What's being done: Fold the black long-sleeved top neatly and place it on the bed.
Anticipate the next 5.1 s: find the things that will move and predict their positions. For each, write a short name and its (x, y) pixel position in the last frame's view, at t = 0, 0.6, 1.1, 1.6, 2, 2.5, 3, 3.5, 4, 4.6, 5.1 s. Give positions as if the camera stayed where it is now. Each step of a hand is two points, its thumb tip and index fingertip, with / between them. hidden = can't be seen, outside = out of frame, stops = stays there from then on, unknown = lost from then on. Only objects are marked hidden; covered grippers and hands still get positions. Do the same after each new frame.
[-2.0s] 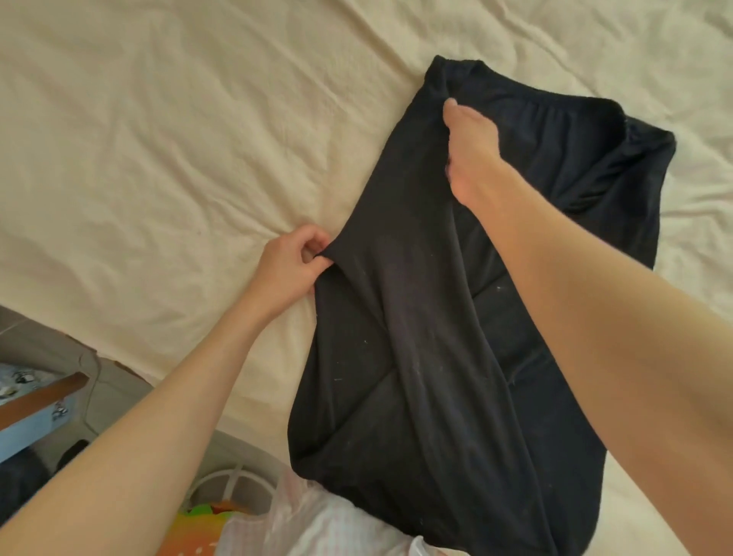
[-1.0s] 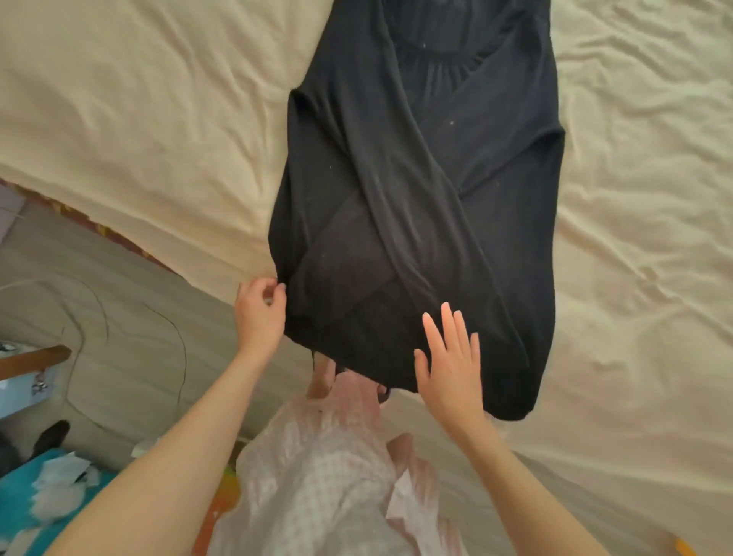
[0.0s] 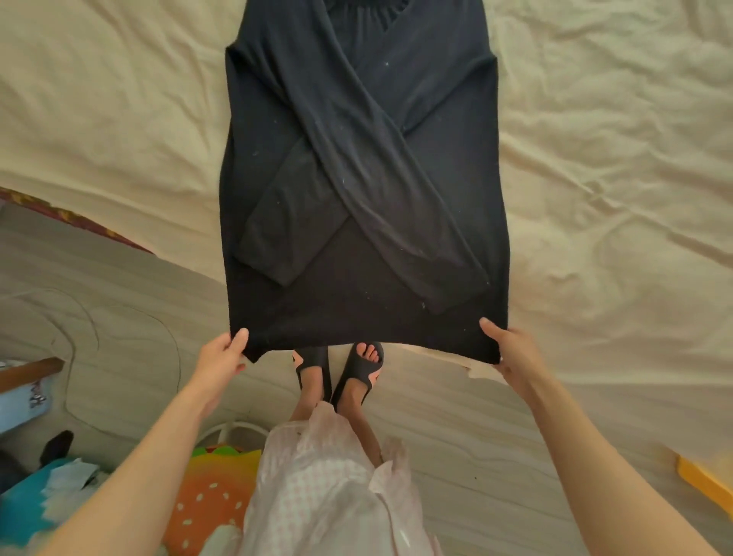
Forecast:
black long-sleeved top: (366, 166) (376, 200) (378, 49) (366, 36) (369, 43) (381, 139) (430, 126) (459, 148) (459, 157) (484, 128) (457, 143)
left hand: (246, 331)/(253, 339) (163, 395)/(187, 397) outside (220, 25)/(214, 32) (256, 101)/(261, 116) (234, 214)/(238, 217) (362, 111)/(342, 114) (429, 273)/(446, 234) (395, 267)/(420, 241) (436, 43)/(444, 43) (444, 134)/(446, 101)
right hand: (480, 320)/(476, 323) (553, 393)/(547, 392) (610, 25)/(607, 22) (503, 76)/(498, 92) (477, 121)/(464, 127) (526, 225)/(527, 223) (525, 238)/(510, 238) (536, 212)/(522, 230) (510, 250)/(505, 249) (579, 103)/(558, 114) (476, 149)/(483, 123)

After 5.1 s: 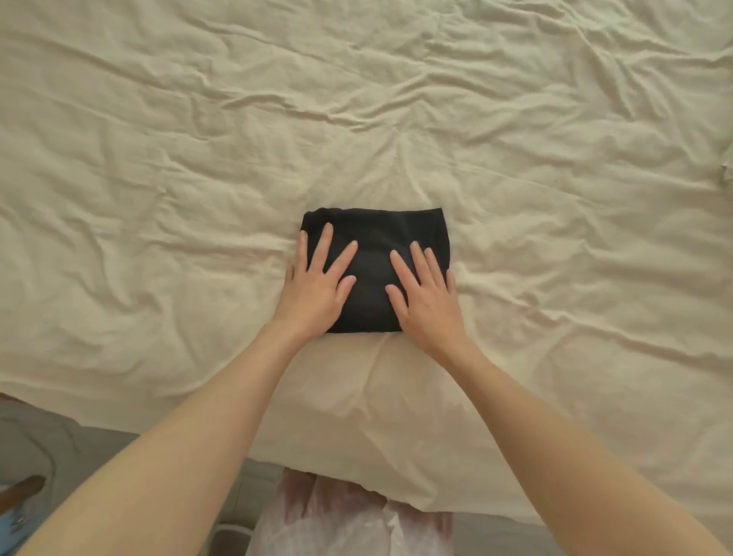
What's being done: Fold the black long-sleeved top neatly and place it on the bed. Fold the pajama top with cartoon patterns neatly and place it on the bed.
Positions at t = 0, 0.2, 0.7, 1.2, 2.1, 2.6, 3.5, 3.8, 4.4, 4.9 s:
black long-sleeved top: (373, 269) (372, 270) (368, 283) (524, 369) outside outside outside outside outside outside
left hand: (351, 272)/(351, 234) (314, 249)/(282, 226) (316, 263)/(307, 238) (591, 419)/(606, 359) outside outside outside outside outside (588, 12)/(524, 1)
right hand: (389, 282)/(396, 247) (428, 257)/(457, 250) (427, 283)/(432, 279) outside unknown

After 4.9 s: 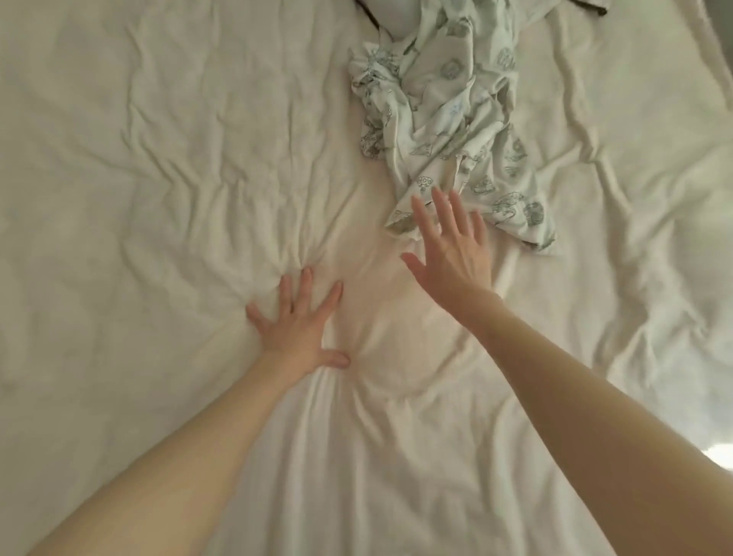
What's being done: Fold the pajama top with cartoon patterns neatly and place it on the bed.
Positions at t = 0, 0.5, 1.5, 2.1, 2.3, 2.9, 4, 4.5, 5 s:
left hand: (351, 360)/(336, 278) (331, 325)/(319, 299) unknown
right hand: (408, 248)/(420, 194) (413, 350)/(417, 382) unknown

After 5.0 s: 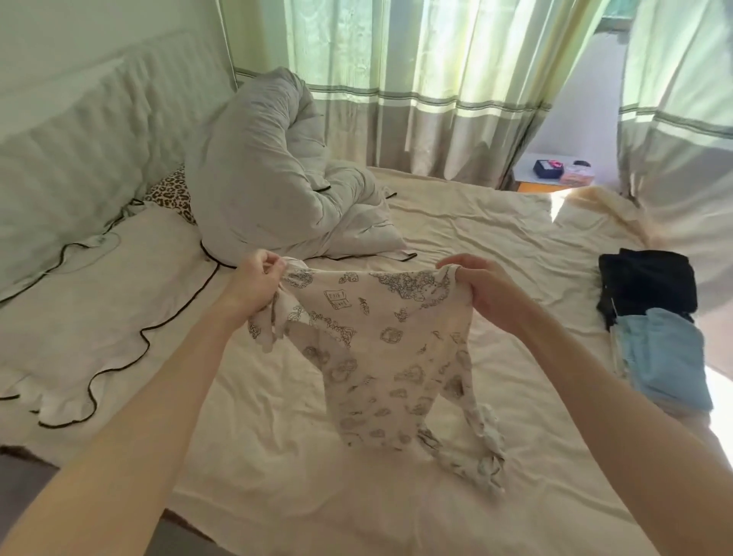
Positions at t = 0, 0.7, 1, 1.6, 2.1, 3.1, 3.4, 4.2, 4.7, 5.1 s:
white cartoon-patterned pajama top: (384, 350) (440, 327) (445, 309) (417, 296) (410, 293) (408, 310) (430, 409) (407, 413) (404, 403) (412, 401)
left hand: (284, 256)/(280, 257) (443, 263)/(418, 226) (391, 238)/(392, 247) (373, 189)/(370, 210) (365, 152)/(363, 178) (413, 286)/(408, 297) (488, 492)/(477, 498) (374, 344)/(374, 343) (366, 345)/(369, 342) (363, 327)/(374, 339)
right hand: (446, 276)/(432, 271) (417, 224)/(422, 233) (456, 202)/(455, 212) (470, 199)/(473, 207) (466, 179)/(464, 188) (470, 263)/(462, 263) (517, 446)/(527, 457) (393, 339)/(394, 348) (410, 357)/(410, 353) (448, 339)/(431, 343)

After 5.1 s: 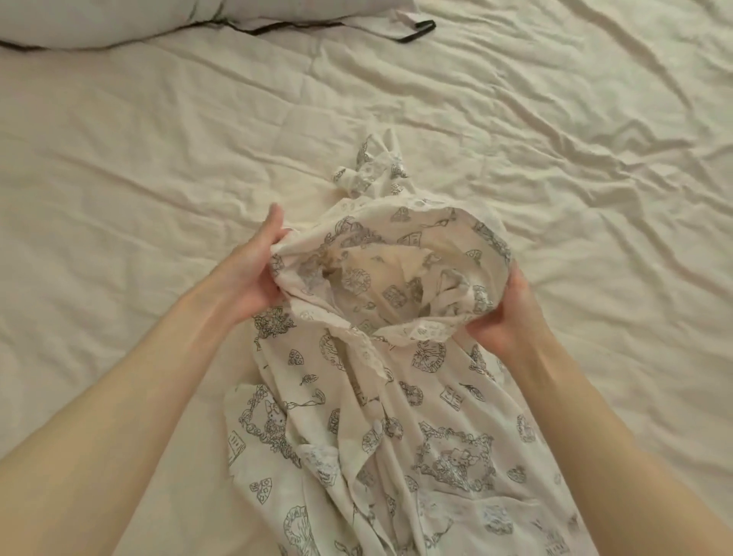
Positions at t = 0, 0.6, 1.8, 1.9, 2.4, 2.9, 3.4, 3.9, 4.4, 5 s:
white cartoon-patterned pajama top: (395, 384) (427, 463) hidden hidden hidden hidden hidden hidden hidden hidden
left hand: (285, 207)/(318, 236) (248, 228)/(258, 219) unknown
right hand: (494, 242)/(449, 247) (568, 269)/(516, 277) unknown

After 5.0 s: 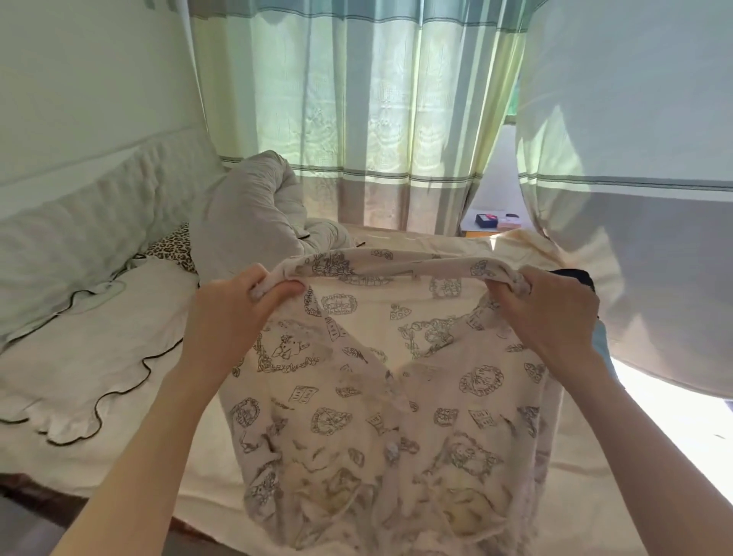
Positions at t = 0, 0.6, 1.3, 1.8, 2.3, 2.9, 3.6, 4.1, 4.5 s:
white cartoon-patterned pajama top: (387, 407) (358, 365) (344, 377) (348, 382) (349, 386) (349, 396) (337, 388) (337, 397) (338, 404)
left hand: (303, 290)/(262, 306) (311, 294)/(288, 302) (316, 323)/(307, 334) (329, 331)/(326, 332) (329, 328)/(325, 331) (282, 377)/(275, 380) (249, 371)/(248, 378) (260, 425)/(259, 421) (282, 469)/(282, 476)
right hand: (489, 270)/(526, 306) (396, 290)/(415, 303) (377, 328)/(379, 326) (368, 336)/(372, 340) (373, 330)/(374, 331) (321, 387)/(321, 383) (305, 379)/(309, 368) (306, 422)/(308, 409) (331, 455)/(335, 439)

